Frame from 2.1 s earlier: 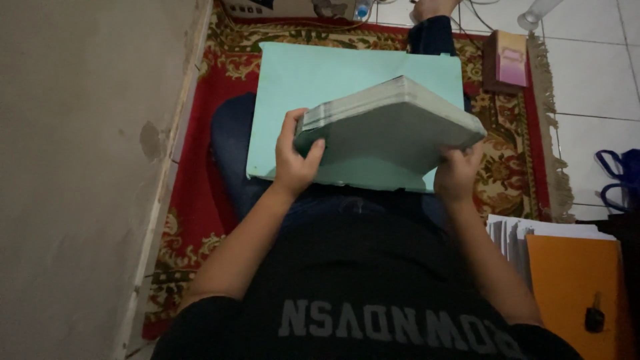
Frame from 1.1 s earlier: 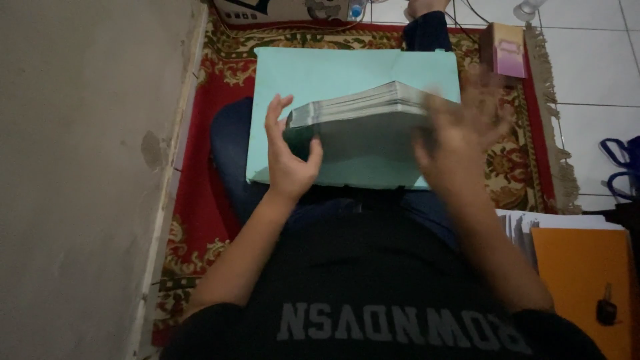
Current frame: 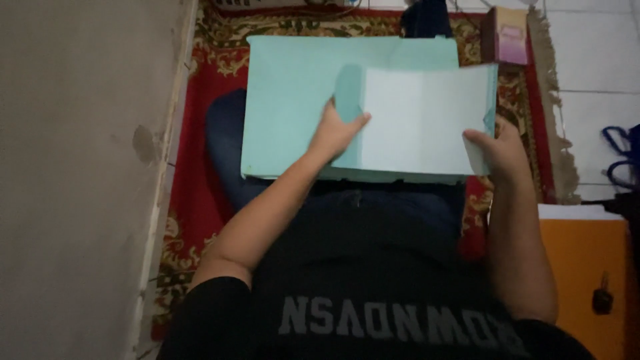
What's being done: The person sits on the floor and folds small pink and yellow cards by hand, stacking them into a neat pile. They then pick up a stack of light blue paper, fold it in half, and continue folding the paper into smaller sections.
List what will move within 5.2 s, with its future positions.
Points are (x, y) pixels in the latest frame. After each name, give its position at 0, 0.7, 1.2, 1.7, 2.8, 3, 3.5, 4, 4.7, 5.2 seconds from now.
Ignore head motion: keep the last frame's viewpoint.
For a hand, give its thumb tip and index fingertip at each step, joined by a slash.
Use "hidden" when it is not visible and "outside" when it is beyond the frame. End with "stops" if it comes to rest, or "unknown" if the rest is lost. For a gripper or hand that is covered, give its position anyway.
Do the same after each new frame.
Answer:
stack of light blue paper sheets: (415, 120) (415, 127) (418, 128) (426, 123) (471, 119) stops
cream and teal folding card with gold ornament: hidden hidden hidden (434, 119) (421, 110) (405, 119) stops
left hand: (369, 113)/(337, 97) (264, 119)/(251, 115) (251, 119)/(249, 116) (425, 134)/(433, 114) (412, 113)/(416, 97) (392, 91)/(389, 64) (419, 125)/(422, 98) (418, 120)/(418, 94) stops
right hand: (459, 133)/(470, 126) (457, 139)/(467, 137) (461, 145)/(469, 137) (468, 132)/(476, 123) (423, 140)/(424, 117) (429, 142)/(419, 121) (433, 111)/(430, 85) (431, 102)/(432, 74) (418, 98)/(432, 73) (420, 114)/(432, 89)

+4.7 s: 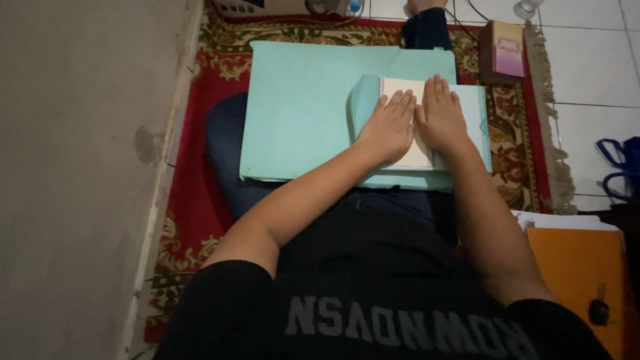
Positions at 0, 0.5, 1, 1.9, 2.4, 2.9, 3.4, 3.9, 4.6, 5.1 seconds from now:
right hand: (416, 105)/(429, 81) (417, 121)/(429, 96) (418, 144)/(429, 118) (415, 117)/(427, 93) (415, 130)/(427, 107) (416, 127)/(428, 104) (416, 124)/(428, 101) (416, 111)/(428, 88) (415, 116)/(427, 93) (415, 116)/(428, 94)

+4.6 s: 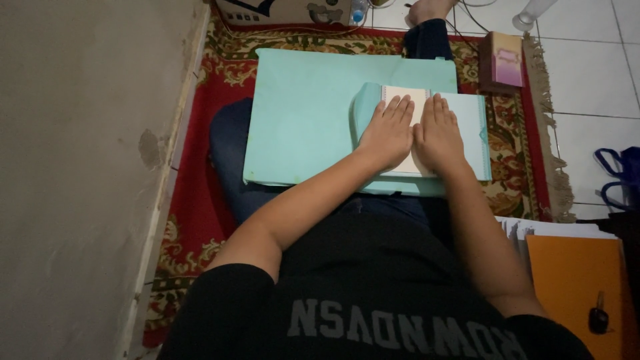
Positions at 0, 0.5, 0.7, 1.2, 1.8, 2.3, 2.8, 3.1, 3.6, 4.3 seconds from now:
cream and teal folding card with gold ornament: (403, 131) (404, 131) (403, 131) (403, 132) (401, 131) (402, 132) (396, 101) (444, 79) (383, 130) (383, 128)
left hand: (410, 127)/(412, 104) (409, 127)/(412, 104) (409, 129)/(412, 105) (408, 127)/(411, 105) (396, 127)/(405, 101) (398, 127)/(410, 101) (431, 134)/(459, 130) (397, 84)/(399, 78) (398, 126)/(400, 107) (397, 128)/(399, 104)
right hand: (417, 123)/(429, 101) (417, 123)/(430, 101) (414, 130)/(429, 109) (416, 125)/(429, 102) (427, 142)/(439, 126) (425, 141)/(432, 135) (439, 141)/(437, 137) (451, 133)/(479, 106) (406, 158)/(406, 128) (410, 150)/(404, 123)

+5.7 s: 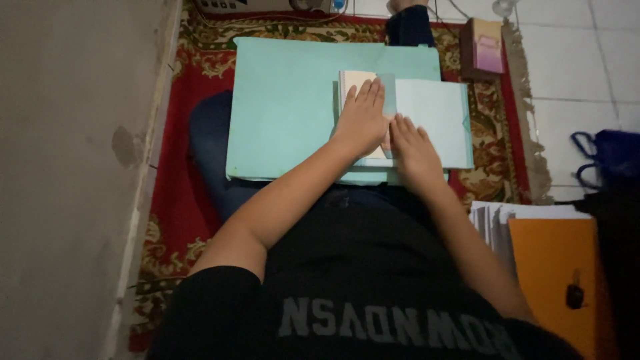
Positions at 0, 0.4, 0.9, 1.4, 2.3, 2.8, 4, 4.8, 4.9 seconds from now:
cream and teal folding card with gold ornament: (366, 116) (368, 118) (367, 120) (381, 109) (372, 117) (368, 115) (369, 116) (370, 125) (360, 132)
left hand: (385, 118)/(382, 87) (382, 116)/(381, 89) (379, 115)/(376, 97) (395, 113)/(404, 110) (386, 121)/(392, 99) (385, 116)/(387, 91) (381, 118)/(388, 92) (403, 151)/(399, 126) (402, 163)/(394, 133)
right hand: (399, 154)/(390, 122) (394, 116)/(392, 79) (371, 157)/(394, 140) (404, 134)/(409, 125) (390, 135)/(387, 112) (397, 117)/(390, 91) (398, 129)/(392, 101) (420, 136)/(423, 104) (419, 137)/(421, 103)

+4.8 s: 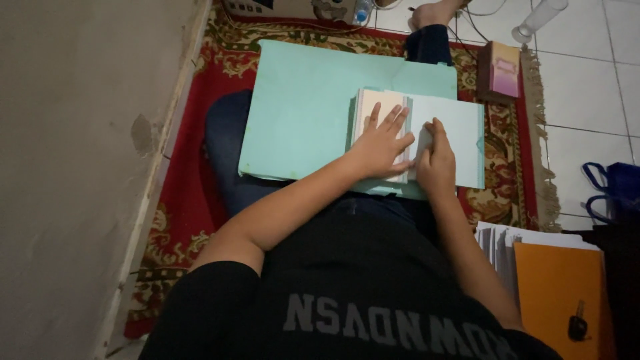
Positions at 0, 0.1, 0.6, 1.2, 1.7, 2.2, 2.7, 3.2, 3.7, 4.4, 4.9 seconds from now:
cream and teal folding card with gold ornament: (382, 135) (372, 141) (315, 109) (287, 124) stops
cream and teal folding card: hidden hidden hidden (412, 135) (425, 134) (433, 136) (408, 128) (409, 128) (411, 128) (401, 135) (402, 132)
left hand: (413, 163)/(411, 138) (410, 175)/(406, 145) (315, 114)/(300, 78) (275, 126)/(268, 112) (415, 151)/(424, 126) (425, 161)/(433, 132) (396, 114)/(397, 87) (400, 109)/(403, 119) (393, 109)/(398, 109) (423, 118)/(435, 100) (426, 113)/(436, 95)
right hand: (431, 150)/(436, 119) (430, 151)/(435, 119) (419, 150)/(421, 125) (414, 148)/(417, 131) (440, 145)/(437, 132) (487, 142)/(495, 130) (426, 154)/(429, 129) (428, 154)/(428, 126) (429, 154)/(430, 125) (425, 158)/(427, 130) (418, 164)/(427, 139)

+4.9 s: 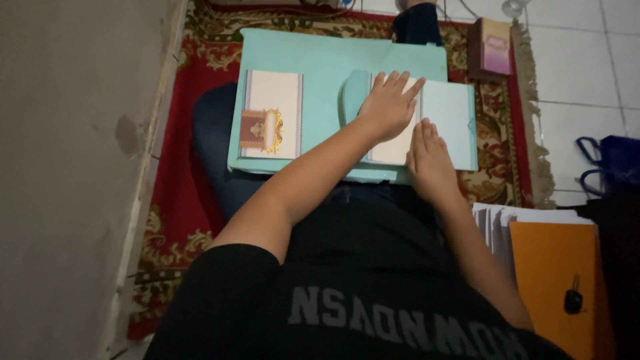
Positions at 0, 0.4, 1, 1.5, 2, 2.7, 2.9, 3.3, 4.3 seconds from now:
cream and teal folding card: (391, 120) (388, 122) (387, 123) (387, 122) (394, 118) (423, 123) (393, 132) (388, 123) (363, 125)
left hand: (414, 100)/(423, 81) (407, 100)/(411, 81) (405, 101)/(411, 80) (405, 102)/(411, 82) (399, 83)/(399, 63) (394, 85)/(398, 80) (393, 99)/(385, 86) (372, 100)/(358, 74) (381, 121)/(382, 94)
right hand: (409, 153)/(416, 126) (406, 115)/(417, 92) (407, 111)/(416, 88) (406, 113)/(416, 89) (408, 144)/(433, 115) (438, 133)/(484, 106) (424, 130)/(433, 121) (420, 140)/(431, 120) (387, 144)/(386, 114)

